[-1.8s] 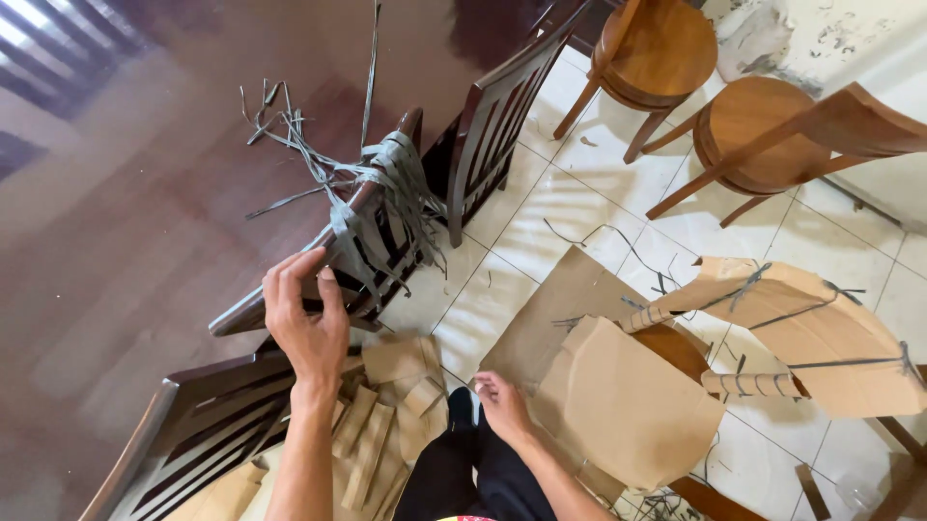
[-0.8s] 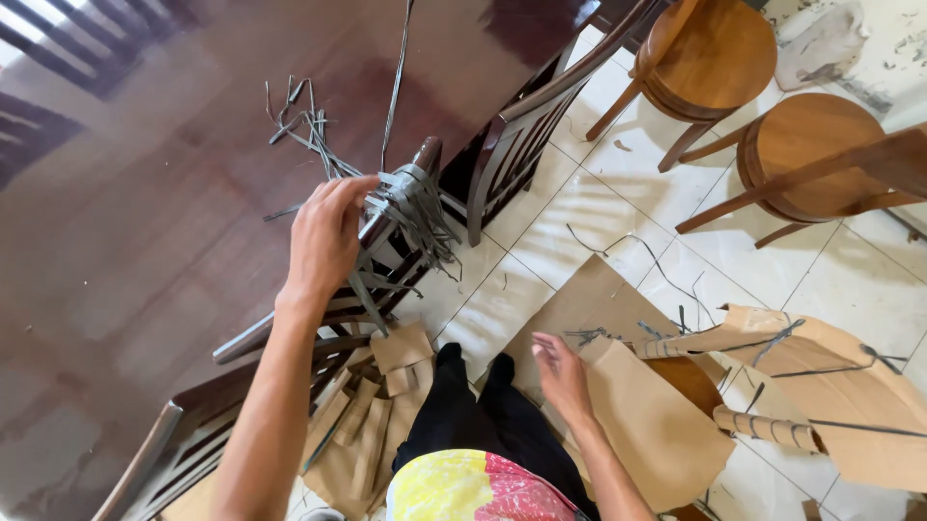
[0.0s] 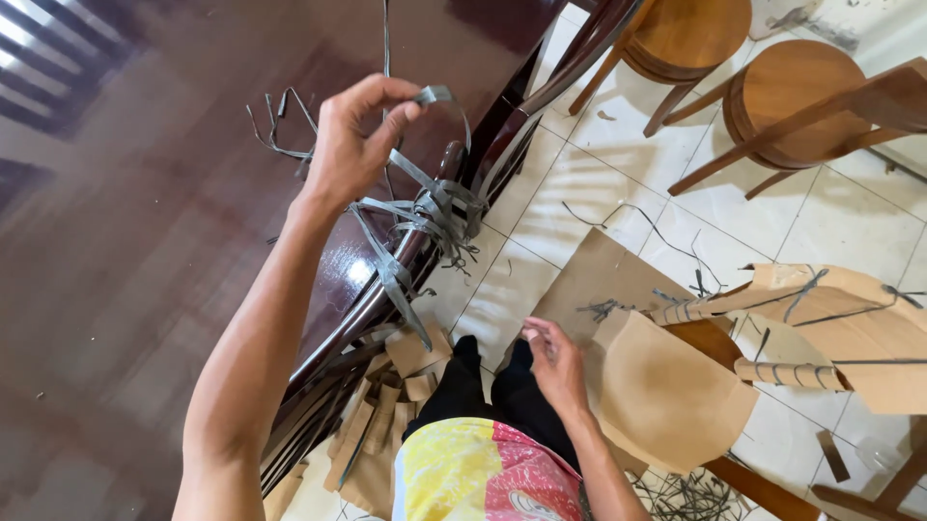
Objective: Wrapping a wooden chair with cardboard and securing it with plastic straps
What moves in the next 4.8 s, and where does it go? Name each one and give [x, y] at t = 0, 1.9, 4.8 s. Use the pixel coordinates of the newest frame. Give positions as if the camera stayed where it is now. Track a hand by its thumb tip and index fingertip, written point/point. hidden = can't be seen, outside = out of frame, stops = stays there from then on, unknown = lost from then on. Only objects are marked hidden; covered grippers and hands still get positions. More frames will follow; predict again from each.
grey plastic strap: [439, 98] [905, 162] [801, 68]
left hand: [421, 114]/[422, 101] [481, 213]/[458, 137] [421, 176]/[438, 159]
right hand: [532, 339]/[526, 321] outside outside

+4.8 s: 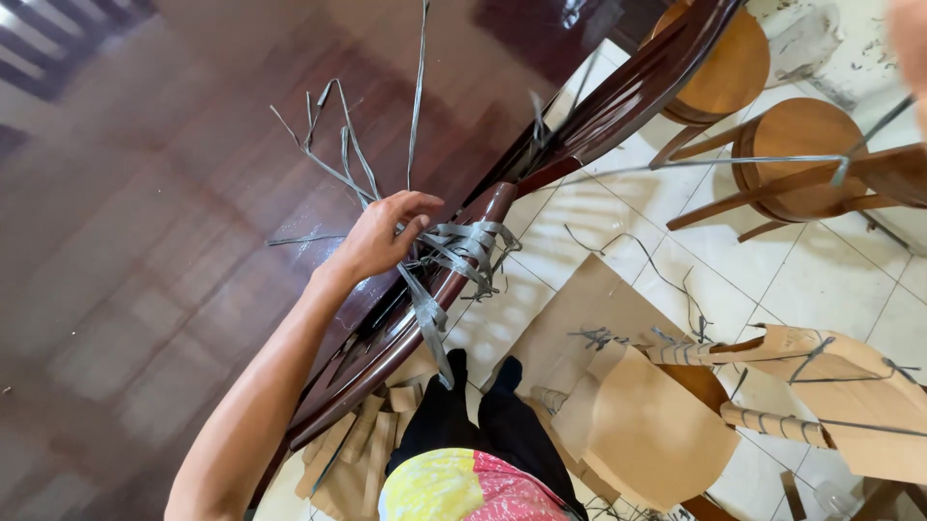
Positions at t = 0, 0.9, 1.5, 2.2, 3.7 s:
grey plastic strap: [818, 159] [642, 90] stops
long grey plastic strap: hidden [469, 205] [505, 196] [577, 187] [692, 333]
left hand: [422, 222]/[441, 206] [439, 210]/[440, 204] [475, 183]/[478, 178] [442, 168]/[447, 156] [412, 144]/[445, 129]
right hand: [862, 22]/[859, 26] [628, 135]/[633, 107] [517, 204]/[507, 204] [739, 219]/[715, 233] outside/[915, 520]

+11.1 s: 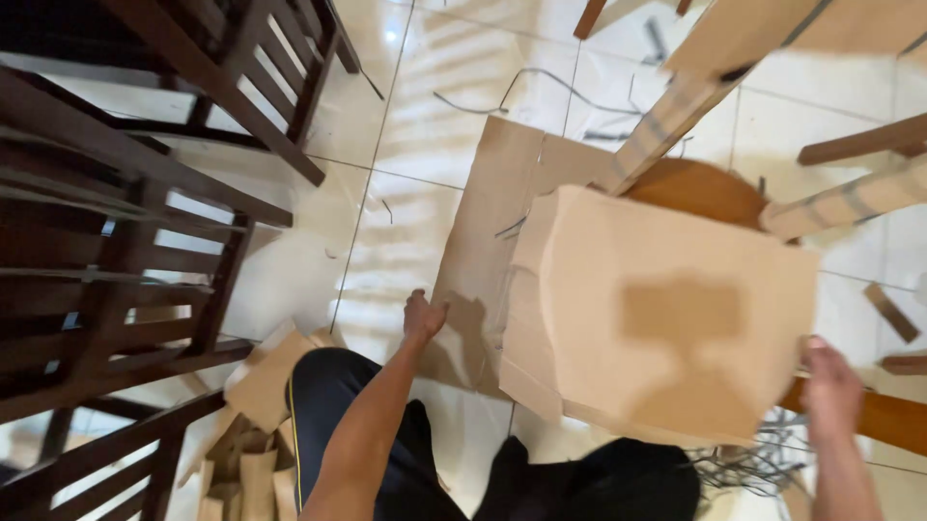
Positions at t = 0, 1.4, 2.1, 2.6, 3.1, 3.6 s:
long grey plastic strap: hidden hidden [801, 417] outside [764, 368] [626, 241]
wooden chair wrapped in cardboard: [692, 210] [632, 217] [705, 315] stops
folded cardboard seat cover: [659, 311] [583, 312] [614, 333] [687, 475] stops
large flat cardboard sheet: [490, 260] [574, 494] stops
left hand: [443, 305]/[420, 295] [437, 277]/[417, 250] [527, 274]/[475, 228] outside [456, 311]/[435, 306] [471, 230]/[459, 239]
right hand: [821, 350]/[820, 345] [735, 324]/[726, 325] [847, 385]/[867, 367] outside outside [775, 272]/[766, 280]

